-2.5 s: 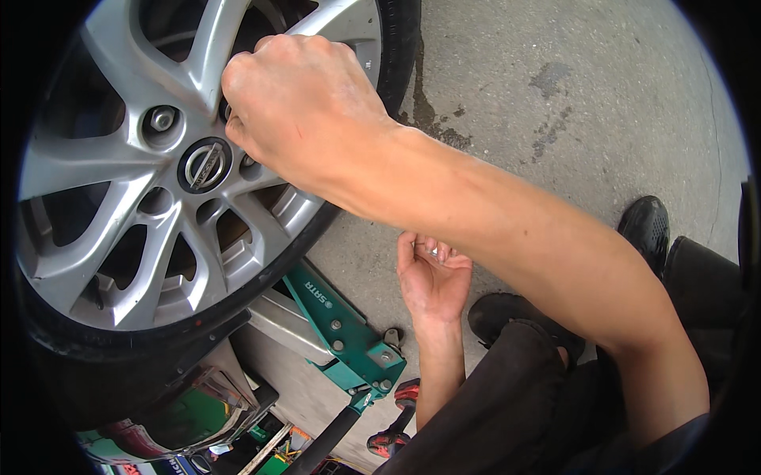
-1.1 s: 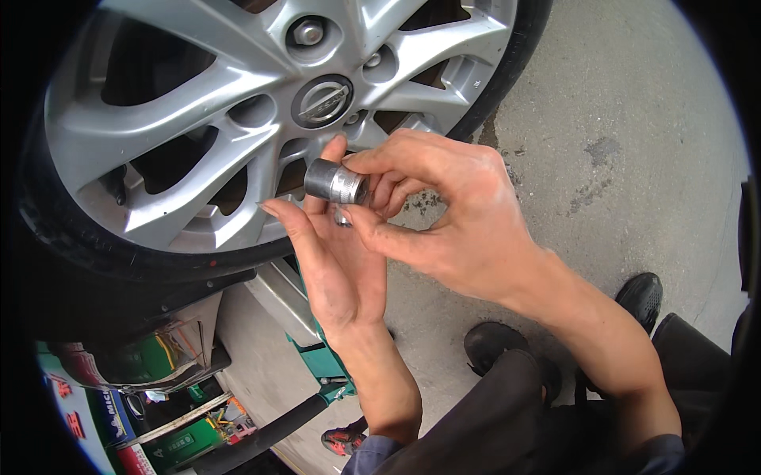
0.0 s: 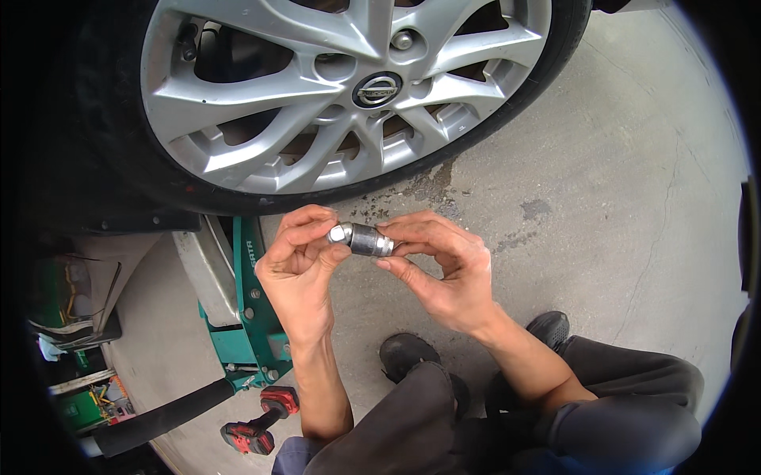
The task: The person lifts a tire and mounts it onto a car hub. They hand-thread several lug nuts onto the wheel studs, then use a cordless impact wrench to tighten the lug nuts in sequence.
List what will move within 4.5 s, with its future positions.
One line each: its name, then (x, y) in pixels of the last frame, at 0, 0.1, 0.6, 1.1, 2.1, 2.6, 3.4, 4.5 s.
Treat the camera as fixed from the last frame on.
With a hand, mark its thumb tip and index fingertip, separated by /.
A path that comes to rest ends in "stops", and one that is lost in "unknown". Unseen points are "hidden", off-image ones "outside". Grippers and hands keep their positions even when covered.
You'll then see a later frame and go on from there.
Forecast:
metal wrench socket: (370, 241) (375, 246) (364, 100) (343, 70) (346, 63) (355, 65) (343, 64) (343, 65)
chrome lug nut: (340, 234) (349, 247) hidden hidden hidden hidden hidden hidden
left hand: (356, 252)/(335, 220) (364, 263)/(345, 228) (330, 215)/(342, 193) (362, 200)/(377, 190) (351, 92)/(331, 69) (353, 84)/(338, 59) (340, 86)/(324, 66) (344, 84)/(327, 64)
right hand: (387, 263)/(384, 235) (387, 264)/(383, 235) (371, 135)/(392, 114) (342, 80)/(364, 77) (353, 55)/(371, 91) (368, 77)/(386, 88) (356, 71)/(380, 84) (357, 68)/(361, 113)

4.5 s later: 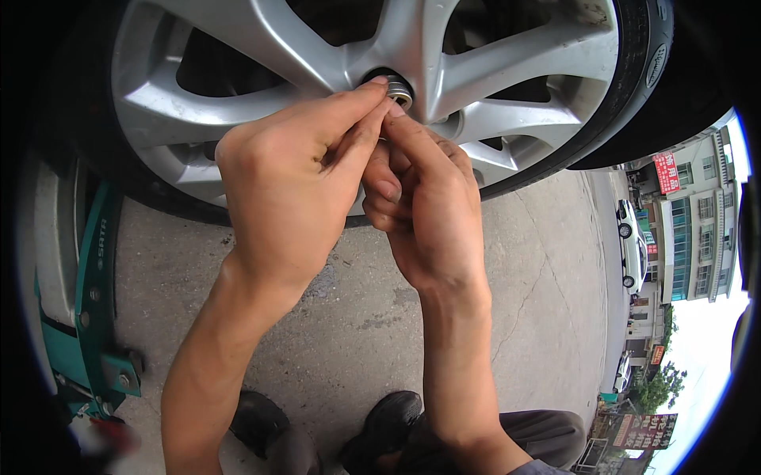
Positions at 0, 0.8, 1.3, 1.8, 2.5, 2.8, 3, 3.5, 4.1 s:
left hand: (375, 111)/(381, 76) (373, 102)/(387, 68) (372, 107)/(372, 76) (360, 98)/(372, 73) (327, 153)/(379, 87) (329, 197)/(368, 95) (331, 212)/(370, 100) (331, 212)/(364, 99) (317, 193)/(345, 85)
right hand: (403, 105)/(372, 154) (400, 108)/(374, 156) (403, 102)/(370, 140) (395, 105)/(389, 141) (404, 107)/(362, 146) (394, 100)/(381, 152) (406, 100)/(368, 131) (400, 102)/(392, 143) (397, 100)/(380, 110)

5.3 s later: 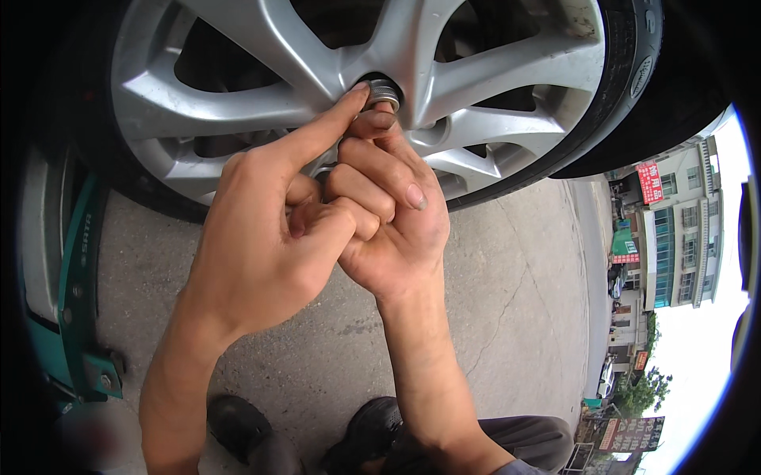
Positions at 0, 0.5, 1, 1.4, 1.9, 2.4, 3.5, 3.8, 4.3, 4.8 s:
metal wrench socket: (380, 94) (383, 92) (377, 91) (379, 89) (383, 101) (375, 126) (227, 298) (175, 321) hidden hidden
left hand: (312, 214)/(345, 95) (318, 239)/(353, 99) (278, 204)/(312, 111) (252, 192)/(286, 114) (215, 199)/(244, 147) (254, 176)/(278, 128) (225, 300)/(237, 292) (176, 317)/(181, 315) unknown
right hand: (393, 110)/(391, 116) (388, 109)/(370, 148) (384, 105)/(348, 101) (385, 99)/(384, 52) (376, 111)/(365, 90) (376, 161)/(328, 168) (360, 94)/(371, 102) (378, 102)/(402, 91) (373, 97)/(391, 90) (336, 105)/(358, 88)

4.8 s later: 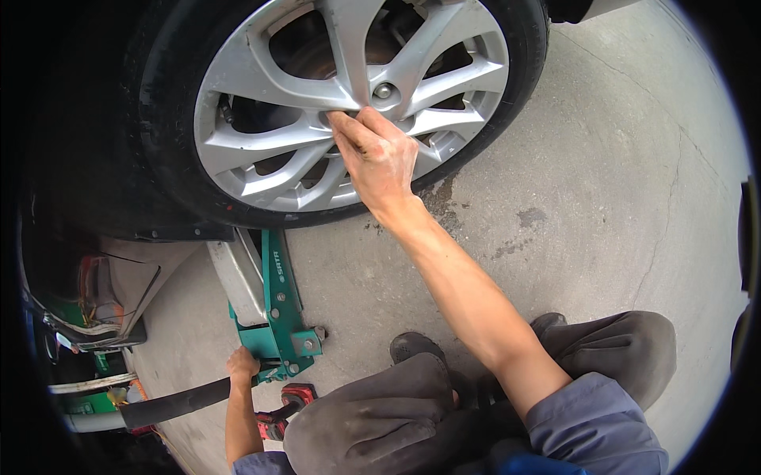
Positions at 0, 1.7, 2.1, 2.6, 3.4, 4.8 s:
metal wrench socket: hidden (367, 241) (380, 251) (363, 256) (337, 255) (308, 222)
chrome lug nut: hidden (398, 244) hidden hidden (341, 239) (335, 168)
left hand: (257, 364)/(244, 357) (398, 243)/(401, 250) (403, 252)/(404, 258) (383, 248)/(389, 256) (326, 232)/(349, 245) (290, 185)/(319, 204)
right hand: (337, 129)/(335, 115) (406, 131)/(414, 121) (393, 134)/(400, 124) (381, 170)/(385, 162) (372, 152)/(381, 148) (343, 180)/(350, 179)

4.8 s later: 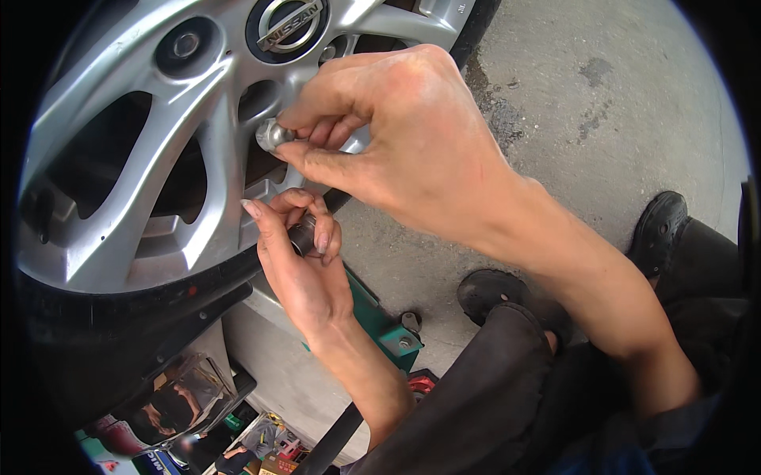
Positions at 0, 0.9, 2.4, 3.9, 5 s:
metal wrench socket: (304, 235) (367, 247) (384, 243) (384, 239) (407, 243)
chrome lug nut: (274, 135) (253, 99) (252, 103) (254, 101) (264, 101)
left hand: (242, 203)/(305, 197) (340, 211)/(371, 218) (365, 210)/(388, 210) (363, 203)/(395, 206) (391, 207)/(418, 220)
right hand: (302, 145)/(315, 135) (263, 114)/(274, 103) (269, 120)/(266, 103) (273, 119)/(270, 102) (279, 115)/(268, 93)

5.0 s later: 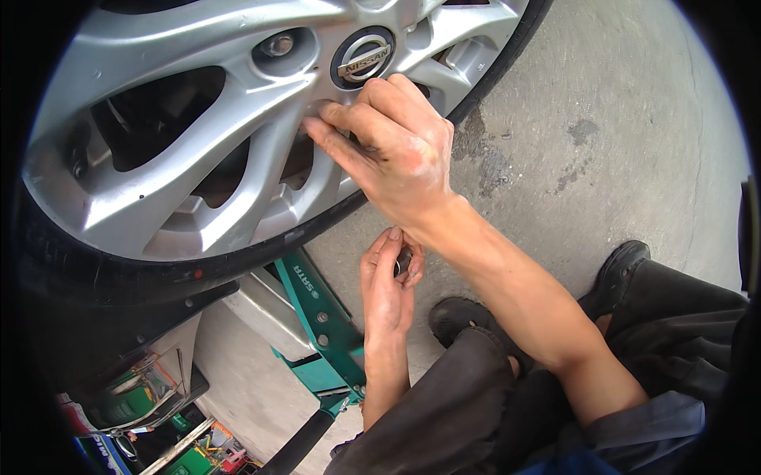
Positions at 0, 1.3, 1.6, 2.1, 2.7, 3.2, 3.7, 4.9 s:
metal wrench socket: (402, 261) (409, 446) hidden hidden hidden hidden hidden (350, 263)
red and black cordless impact wrench: hidden (370, 432) (370, 432) (374, 431) (395, 443) (402, 385) (366, 312) (462, 276)
left hand: (392, 228)/(414, 242) (395, 445)/(407, 442) (384, 458)/(394, 452) (359, 439)/(376, 436) (414, 444)/(403, 438) (426, 418)/(397, 414) (393, 355)/(360, 321) (329, 265)/(348, 248)
right hand: (322, 128)/(322, 107) (345, 93)/(343, 73) (351, 106)/(339, 83) (373, 95)/(360, 85) (338, 121)/(333, 104) (387, 269)/(379, 258) (400, 332)/(367, 254) (459, 313)/(432, 285)

